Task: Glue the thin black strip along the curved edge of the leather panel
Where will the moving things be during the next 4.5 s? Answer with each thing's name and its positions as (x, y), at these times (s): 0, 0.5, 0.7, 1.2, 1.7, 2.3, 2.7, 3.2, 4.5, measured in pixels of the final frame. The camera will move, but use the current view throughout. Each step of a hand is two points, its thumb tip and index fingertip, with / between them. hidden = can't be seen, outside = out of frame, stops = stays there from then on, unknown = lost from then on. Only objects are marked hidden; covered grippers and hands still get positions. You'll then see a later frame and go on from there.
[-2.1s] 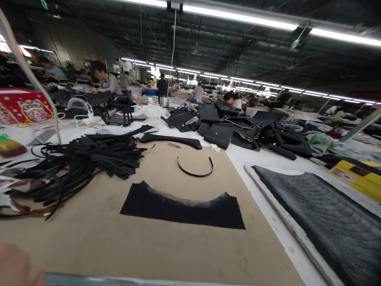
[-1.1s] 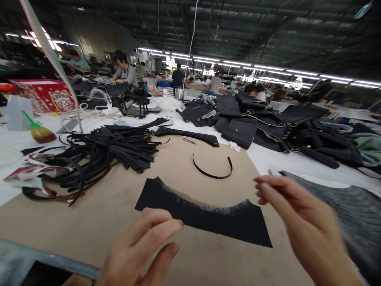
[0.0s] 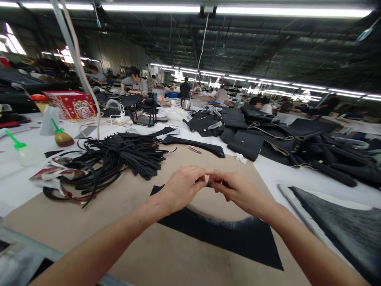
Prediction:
thin black strip: (209, 184) (210, 196) (209, 191) (214, 202) (214, 204) (217, 218) (214, 231) stops
left hand: (205, 180)/(213, 178) (211, 196)/(214, 192) (208, 196)/(217, 193) (205, 199)/(207, 200) (216, 201)/(214, 204) (204, 212)/(199, 214) (201, 222)/(198, 223) (203, 216)/(204, 218) (204, 215)/(205, 217)
right hand: (215, 183)/(212, 186) (219, 191)/(213, 189) (222, 189)/(217, 185) (237, 205)/(237, 210) (230, 206)/(231, 212) (248, 226)/(249, 229) (241, 232)/(250, 241) (240, 227)/(244, 236) (237, 223)/(243, 234)

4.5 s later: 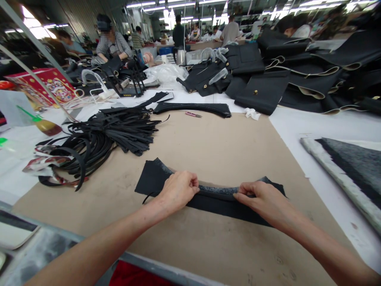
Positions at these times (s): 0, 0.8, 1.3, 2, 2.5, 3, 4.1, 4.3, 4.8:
thin black strip: (211, 198) (214, 198) (215, 197) (213, 193) (210, 190) stops
left hand: (196, 189)/(197, 192) (200, 189)/(200, 191) (201, 189)/(200, 191) (202, 187)/(203, 185) (211, 196)/(223, 194) (210, 200)/(230, 194) (212, 203)/(236, 194) stops
right hand: (237, 193)/(245, 205) (241, 193)/(247, 203) (242, 192)/(247, 202) (246, 191)/(249, 199) (246, 191)/(248, 198) (245, 189)/(248, 196) (271, 185)/(277, 190) (269, 184)/(278, 190) (269, 184)/(272, 179)

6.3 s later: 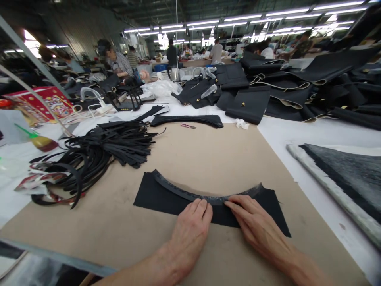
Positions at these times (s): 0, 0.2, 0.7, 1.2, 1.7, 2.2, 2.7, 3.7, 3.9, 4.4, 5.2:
thin black strip: (206, 202) (205, 203) (202, 201) (203, 200) (201, 199) (198, 198) (195, 196) (188, 198) stops
left hand: (203, 216)/(211, 206) (196, 216)/(207, 211) (178, 190)/(177, 191) (173, 189)/(173, 190) (173, 189)/(174, 187) (164, 182)/(163, 179) (160, 180)/(160, 176) (150, 174)/(153, 169) (151, 173)/(153, 168) (151, 174)/(153, 168) (141, 174)/(149, 175)
right hand: (236, 212)/(222, 203) (223, 212)/(207, 204) (212, 213)/(195, 204) (212, 211)/(196, 201) (212, 211)/(195, 202) (190, 207)/(176, 194) (190, 208)/(175, 193) (172, 200)/(162, 187) (171, 201)/(161, 187) (171, 200)/(160, 188) (168, 194)/(159, 188)

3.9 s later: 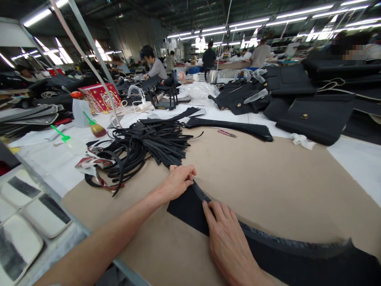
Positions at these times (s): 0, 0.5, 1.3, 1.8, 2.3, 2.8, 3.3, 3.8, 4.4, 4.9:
thin black strip: (240, 228) (240, 227) (241, 229) (236, 226) (232, 225) (228, 223) stops
left hand: (191, 182)/(195, 177) (191, 183)/(195, 177) (183, 182)/(191, 185) (187, 186)/(193, 185) (185, 183)/(191, 187) (184, 180)/(192, 189) (176, 179)/(186, 187) (175, 179)/(186, 186) (169, 177)/(184, 182) (172, 176)/(181, 180)
right hand: (215, 224)/(203, 202) (215, 223)/(202, 203) (213, 215)/(201, 203) (197, 192)/(199, 186) (197, 192)/(195, 191) (198, 194)/(191, 189) (196, 198)/(189, 191) stops

